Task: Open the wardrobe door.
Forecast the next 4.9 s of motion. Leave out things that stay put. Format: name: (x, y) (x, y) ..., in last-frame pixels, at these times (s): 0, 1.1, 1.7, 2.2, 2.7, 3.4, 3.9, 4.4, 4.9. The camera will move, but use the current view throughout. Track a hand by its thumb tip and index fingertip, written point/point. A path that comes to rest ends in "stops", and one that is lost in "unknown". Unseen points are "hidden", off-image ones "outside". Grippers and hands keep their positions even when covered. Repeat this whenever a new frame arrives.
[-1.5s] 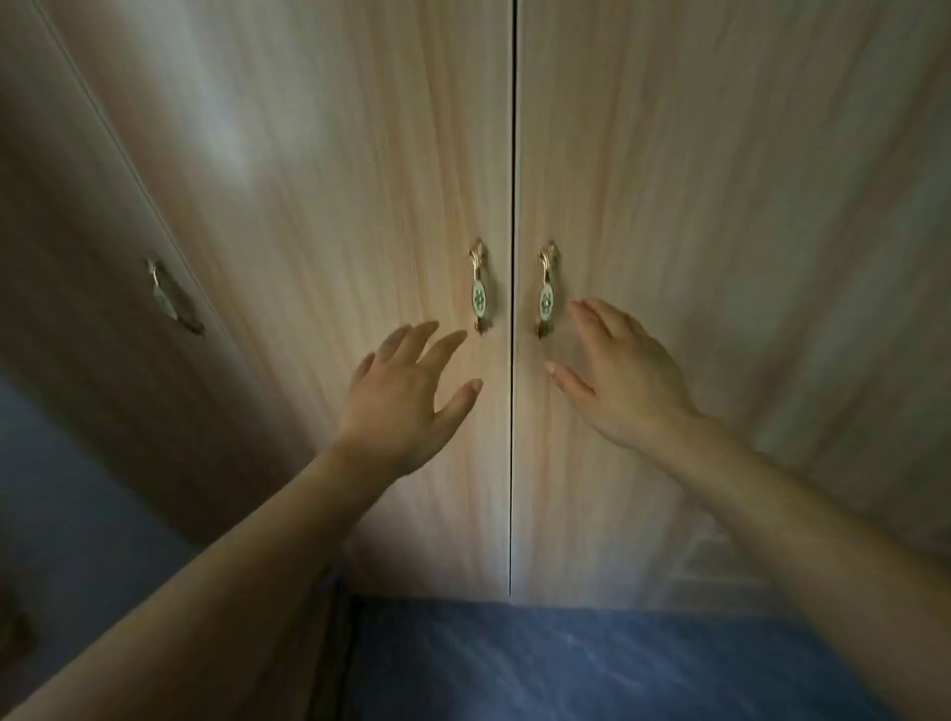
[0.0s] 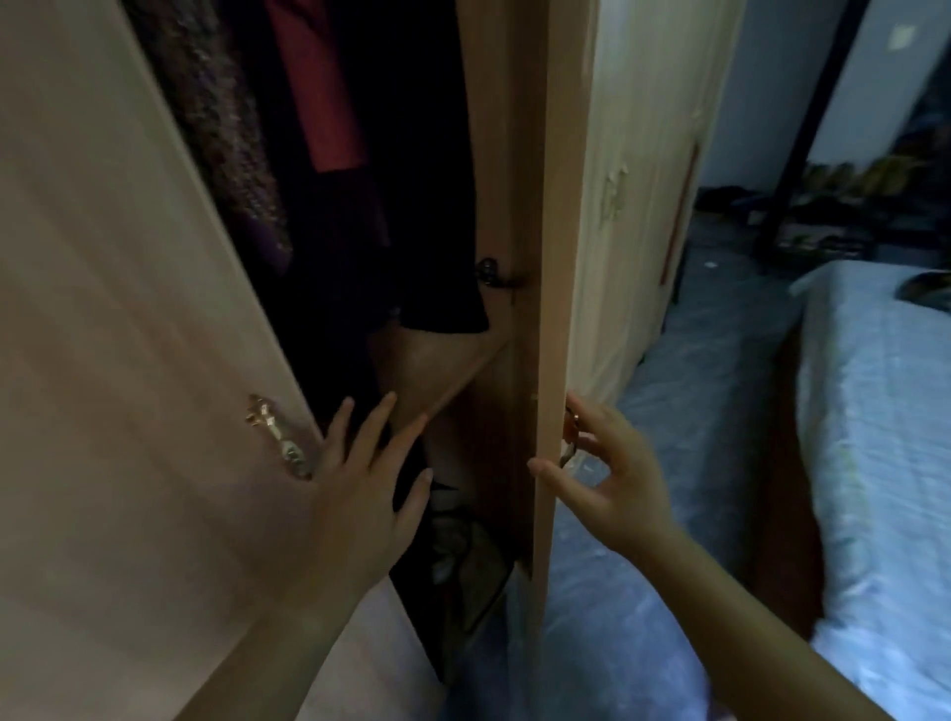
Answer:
right-hinged wooden wardrobe door: (565, 297) (751, 177) (728, 197) (570, 271) hidden hidden hidden hidden hidden
left-hinged wooden wardrobe door: (134, 416) (134, 416) (134, 416) (134, 416) (19, 463) (81, 574) hidden hidden hidden
left hand: (427, 468)/(419, 419) (778, 300)/(739, 253) (711, 340)/(702, 293) (352, 487)/(327, 450) (305, 438)/(281, 429) (389, 597)/(357, 581) outside unknown
right hand: (535, 460)/(559, 379) (824, 308)/(843, 258) (790, 370)/(788, 322) (411, 441)/(385, 406) (297, 387)/(258, 353) (410, 486)/(352, 472) outside unknown

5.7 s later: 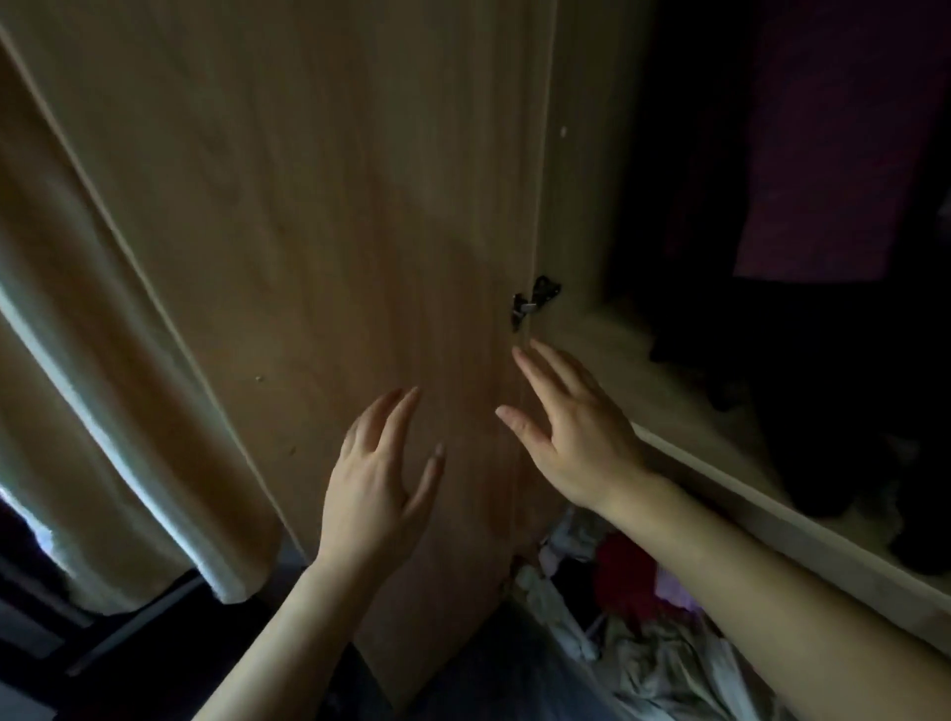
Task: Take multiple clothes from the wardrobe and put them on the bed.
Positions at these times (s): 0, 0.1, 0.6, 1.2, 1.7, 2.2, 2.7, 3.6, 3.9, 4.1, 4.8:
magenta coat on teal hanger: (832, 149) (832, 149) (832, 149) outside outside outside outside outside (888, 13) (847, 154) (698, 641)
left hand: (441, 444)/(416, 387) (520, 394)/(496, 335) outside outside outside outside outside outside outside outside (686, 554)/(694, 470)
right hand: (495, 405)/(511, 338) (567, 341)/(579, 278) outside unknown

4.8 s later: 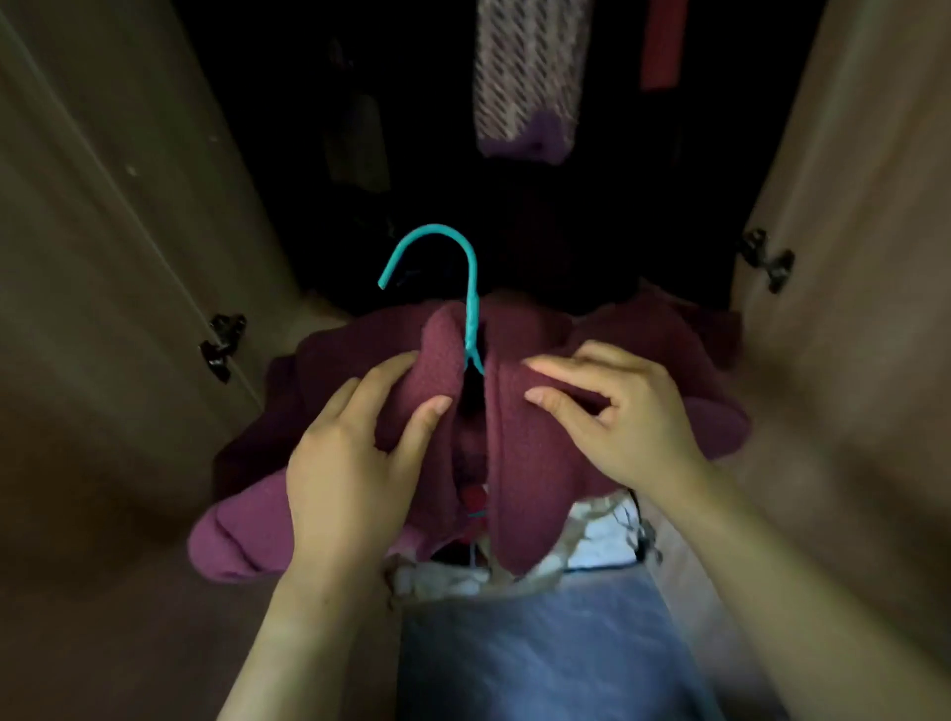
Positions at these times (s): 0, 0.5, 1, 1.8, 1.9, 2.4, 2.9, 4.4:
magenta coat on teal hanger: (490, 453) outside outside outside outside outside stops
black garment on teal hanger: (357, 134) (357, 134) (357, 134) (357, 134) (357, 134) (357, 134) (357, 134) outside
left hand: (441, 400)/(417, 355) outside unknown
right hand: (530, 383)/(525, 349) outside unknown

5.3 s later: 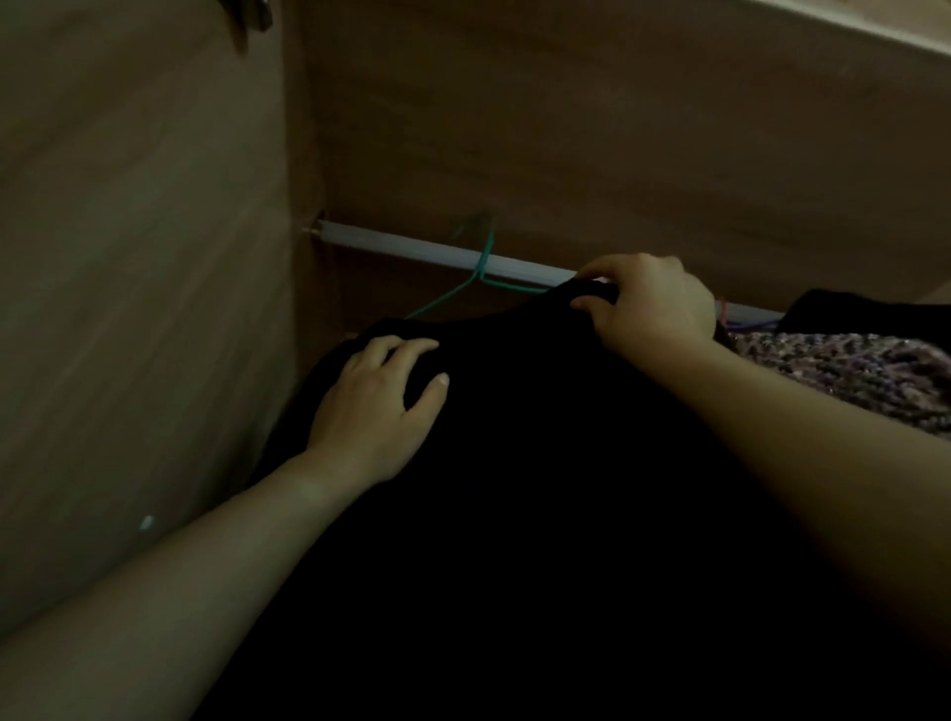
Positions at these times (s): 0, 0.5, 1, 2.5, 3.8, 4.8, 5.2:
black garment on teal hanger: (505, 520) outside hidden hidden hidden hidden hidden
left hand: (444, 367)/(439, 336) (453, 459)/(445, 430) outside unknown
right hand: (574, 288)/(569, 271) (654, 498)/(651, 467) outside unknown

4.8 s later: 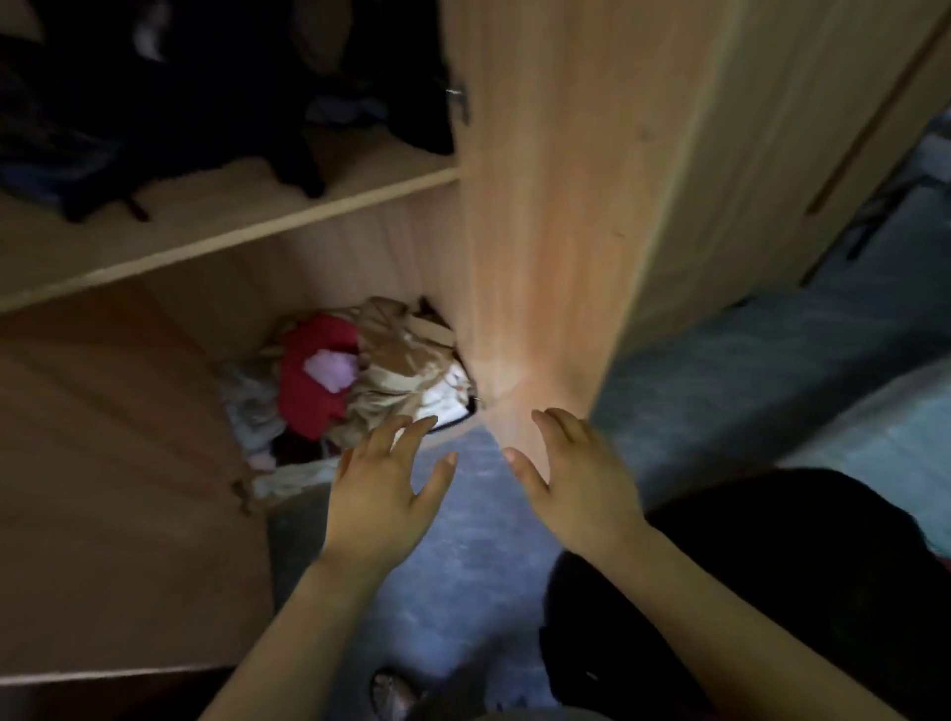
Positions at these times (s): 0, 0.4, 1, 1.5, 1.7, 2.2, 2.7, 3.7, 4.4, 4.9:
purple-trimmed tweed jacket on hanger: outside outside outside outside outside outside outside outside (143, 85) outside
left hand: (454, 452)/(434, 424) (24, 205)/(22, 175) outside outside unknown
right hand: (510, 450)/(537, 433) (79, 191)/(152, 164) outside unknown

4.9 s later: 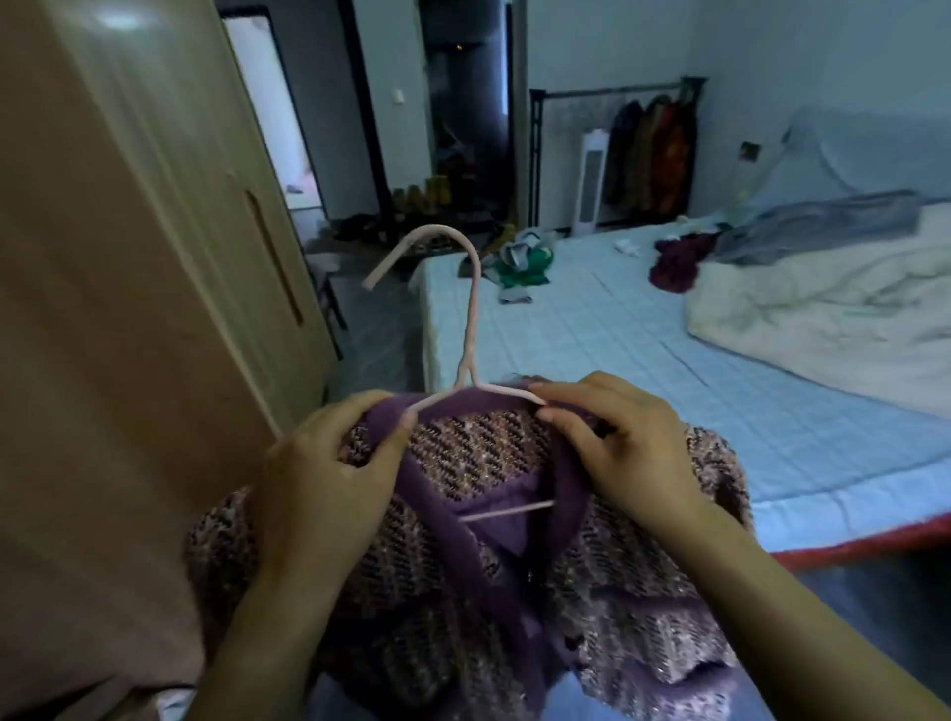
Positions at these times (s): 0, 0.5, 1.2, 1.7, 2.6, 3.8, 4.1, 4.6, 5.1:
purple-trimmed tweed jacket on hanger: (490, 580) (600, 458) (578, 402) (556, 403) hidden hidden hidden hidden hidden
left hand: (414, 418)/(406, 403) (567, 337)/(549, 332) (550, 346)/(529, 341) (548, 407)/(529, 427) outside unknown
right hand: (545, 404)/(534, 386) (640, 360)/(634, 346) (579, 342)/(574, 335) (569, 395)/(552, 406) outside unknown

